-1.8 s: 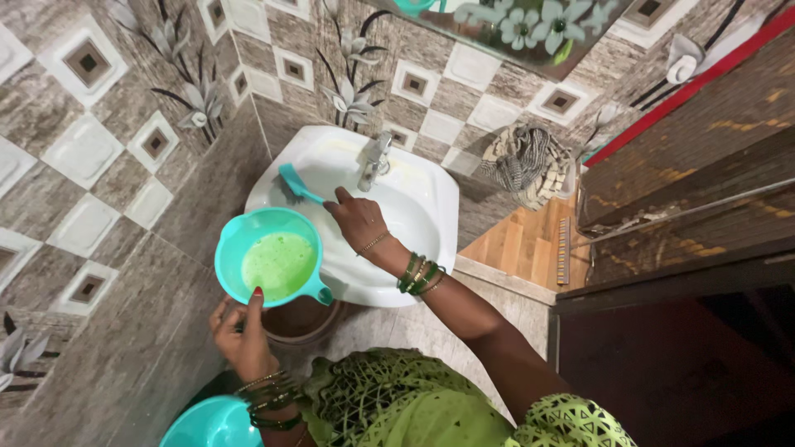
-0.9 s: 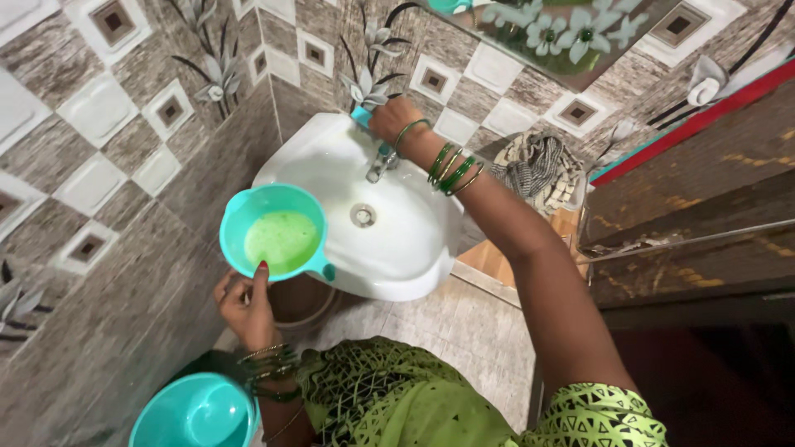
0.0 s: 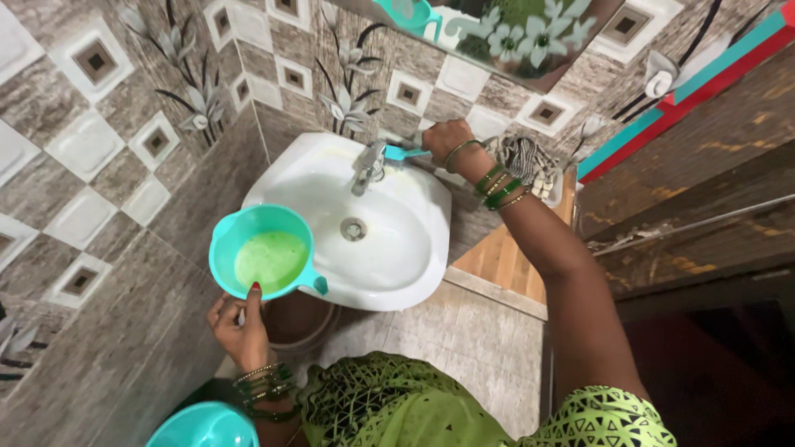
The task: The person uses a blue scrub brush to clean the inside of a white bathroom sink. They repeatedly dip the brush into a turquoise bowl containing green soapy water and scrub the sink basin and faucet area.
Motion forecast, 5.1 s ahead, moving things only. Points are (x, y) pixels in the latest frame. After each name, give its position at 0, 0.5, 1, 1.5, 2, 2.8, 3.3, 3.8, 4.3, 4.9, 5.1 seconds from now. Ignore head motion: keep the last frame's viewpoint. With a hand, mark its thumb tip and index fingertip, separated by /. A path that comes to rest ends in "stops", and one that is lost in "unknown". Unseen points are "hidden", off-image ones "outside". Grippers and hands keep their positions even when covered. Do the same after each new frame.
turquoise plastic mug with handle: (262, 252) (291, 248) (309, 248) (322, 254) (341, 261) (415, 258) (415, 256) (417, 250) (421, 254) stops
blue scrub brush: (405, 154) (396, 163) (408, 177) (431, 197) (436, 197) (470, 197) (473, 188) (471, 189) (471, 210) (482, 223) (485, 217)
left hand: (257, 291)/(257, 304) (272, 278)/(271, 292) (297, 278)/(293, 293) (306, 289)/(298, 302) (321, 294)/(315, 307) (404, 293)/(399, 304) (409, 289)/(405, 300) stops
right hand: (436, 157)/(430, 151) (417, 167)/(417, 166) (428, 197)/(425, 190) (461, 229)/(452, 216) (457, 222)/(450, 211) (492, 231)/(488, 216) (500, 218)/(496, 204) (491, 222)/(491, 211) (495, 242)/(495, 237) (493, 256)/(496, 243) (494, 248)/(496, 233)

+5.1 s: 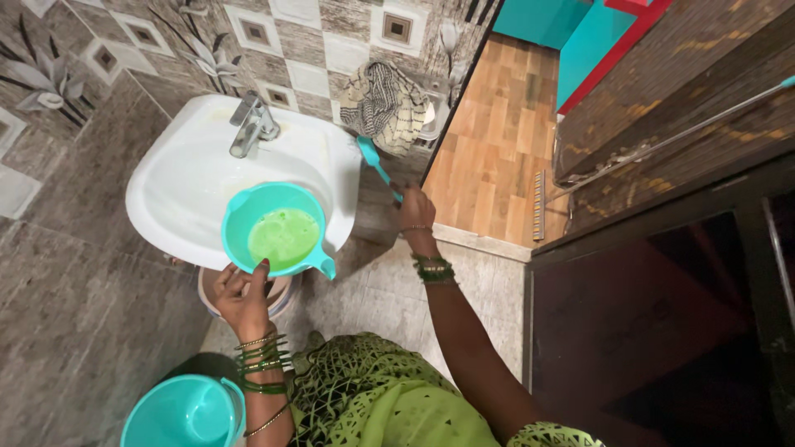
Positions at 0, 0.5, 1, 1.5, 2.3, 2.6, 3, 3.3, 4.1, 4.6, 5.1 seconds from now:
turquoise plastic mug with handle: (273, 228) (277, 224) (271, 231) (212, 236) (184, 235) (180, 236) (183, 232) (176, 237) (182, 231) (185, 233) (192, 234)
blue scrub brush: (380, 170) (354, 154) (331, 168) (310, 150) (289, 173) (278, 159) (312, 166) (285, 167) (304, 173) (316, 182) (252, 180)
left hand: (264, 264)/(262, 277) (270, 261)/(268, 272) (254, 269)/(255, 278) (190, 275)/(189, 288) (161, 271)/(150, 283) (159, 271)/(151, 285) (160, 266)/(156, 282) (152, 270)/(151, 286) (159, 265)/(154, 279) (164, 268)/(156, 282) (170, 272)/(165, 273)
right hand: (395, 203)/(395, 186) (370, 186)/(367, 179) (356, 205)/(351, 187) (324, 180)/(323, 164) (300, 205)/(302, 187) (289, 186)/(291, 170) (320, 194)/(323, 178) (297, 194)/(302, 178) (309, 200)/(316, 183) (329, 213)/(333, 195) (269, 213)/(270, 189)

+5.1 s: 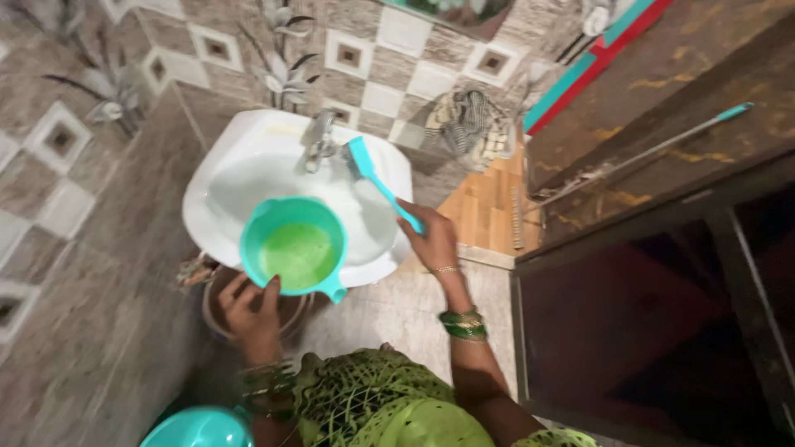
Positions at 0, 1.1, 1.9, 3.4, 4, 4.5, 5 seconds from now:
turquoise plastic mug with handle: (293, 245) (279, 250) (244, 256) (258, 243) (262, 250) stops
blue scrub brush: (381, 187) (304, 253) (366, 217) (289, 175) (362, 196) (314, 196) (328, 207)
left hand: (275, 283)/(267, 285) (270, 291)/(268, 305) (242, 297)/(245, 309) (254, 283)/(253, 298) (256, 289)/(255, 305) stops
right hand: (396, 218)/(398, 196) (354, 279)/(339, 260) (399, 241)/(390, 220) (318, 200)/(308, 182) (383, 228)/(379, 209) (348, 223)/(332, 206) (351, 230)/(344, 219)

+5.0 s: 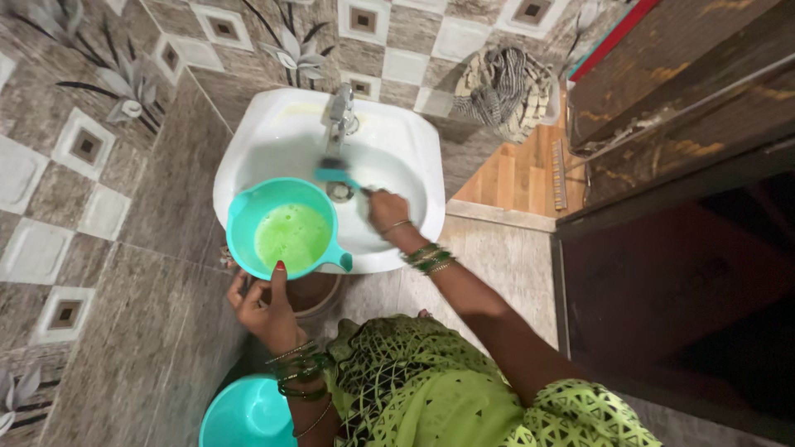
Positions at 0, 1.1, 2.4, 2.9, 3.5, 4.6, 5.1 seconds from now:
turquoise plastic mug with handle: (282, 228) (280, 225) (282, 225) (283, 226) (259, 238) (210, 289) (215, 281)
blue scrub brush: (348, 180) (308, 169) (286, 129) (306, 113) hidden (273, 203) (330, 227)
left hand: (282, 269)/(281, 280) (280, 261)/(281, 270) (282, 264)/(281, 276) (281, 262)/(275, 274) (252, 280)/(253, 285) (214, 331)/(221, 339) (221, 326)/(230, 335)
right hand: (373, 202)/(366, 192) (341, 195)/(332, 183) (335, 178)/(314, 148) (317, 135)/(318, 141) (326, 205)/(303, 192) (277, 220)/(275, 202) (369, 236)/(352, 227)

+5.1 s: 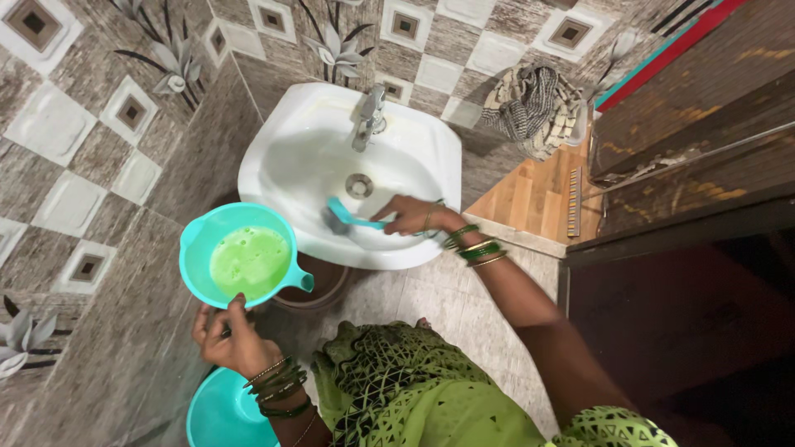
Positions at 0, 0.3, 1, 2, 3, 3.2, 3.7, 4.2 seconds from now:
turquoise plastic mug with handle: (238, 256) (249, 251) (299, 220) (311, 214) (302, 208) (301, 203) (297, 207) (298, 210)
blue scrub brush: (353, 220) (317, 190) (357, 179) (403, 187) (394, 216) (388, 236) (384, 169) (387, 163)
left hand: (239, 300)/(245, 310) (245, 295)/(249, 305) (291, 261)/(295, 278) (305, 251)/(303, 262) (300, 245)/(297, 260) (299, 242)/(297, 257) (294, 242)/(294, 257) (298, 248)/(296, 261)
right hand: (389, 233)/(373, 222) (331, 225)/(322, 202) (373, 217)/(364, 196) (420, 208)/(418, 205) (427, 234)/(407, 222) (422, 256)/(399, 236) (407, 186)/(398, 175) (416, 186)/(398, 166)

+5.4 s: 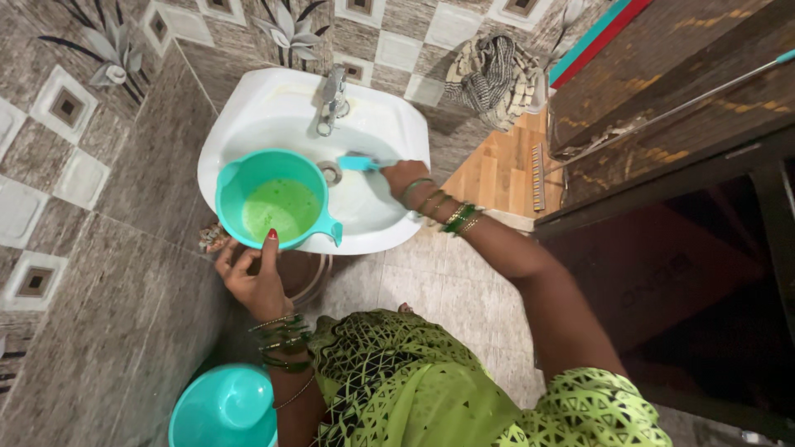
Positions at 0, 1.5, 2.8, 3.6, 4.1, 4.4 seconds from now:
turquoise plastic mug with handle: (272, 199) (271, 191) (283, 194) (382, 191) stops
blue scrub brush: (371, 164) (380, 164) (426, 174) (457, 152) (465, 188) (452, 140)
left hand: (273, 236)/(270, 251) (275, 230)/(271, 239) (283, 236)/(279, 243) (381, 231)/(381, 244) (397, 232)/(397, 245) (396, 229)/(394, 237)
right hand: (392, 179)/(382, 174) (406, 165)/(405, 165) (449, 203)/(442, 181) (475, 189)/(473, 170) (483, 219)/(477, 196) (461, 171)/(464, 161)

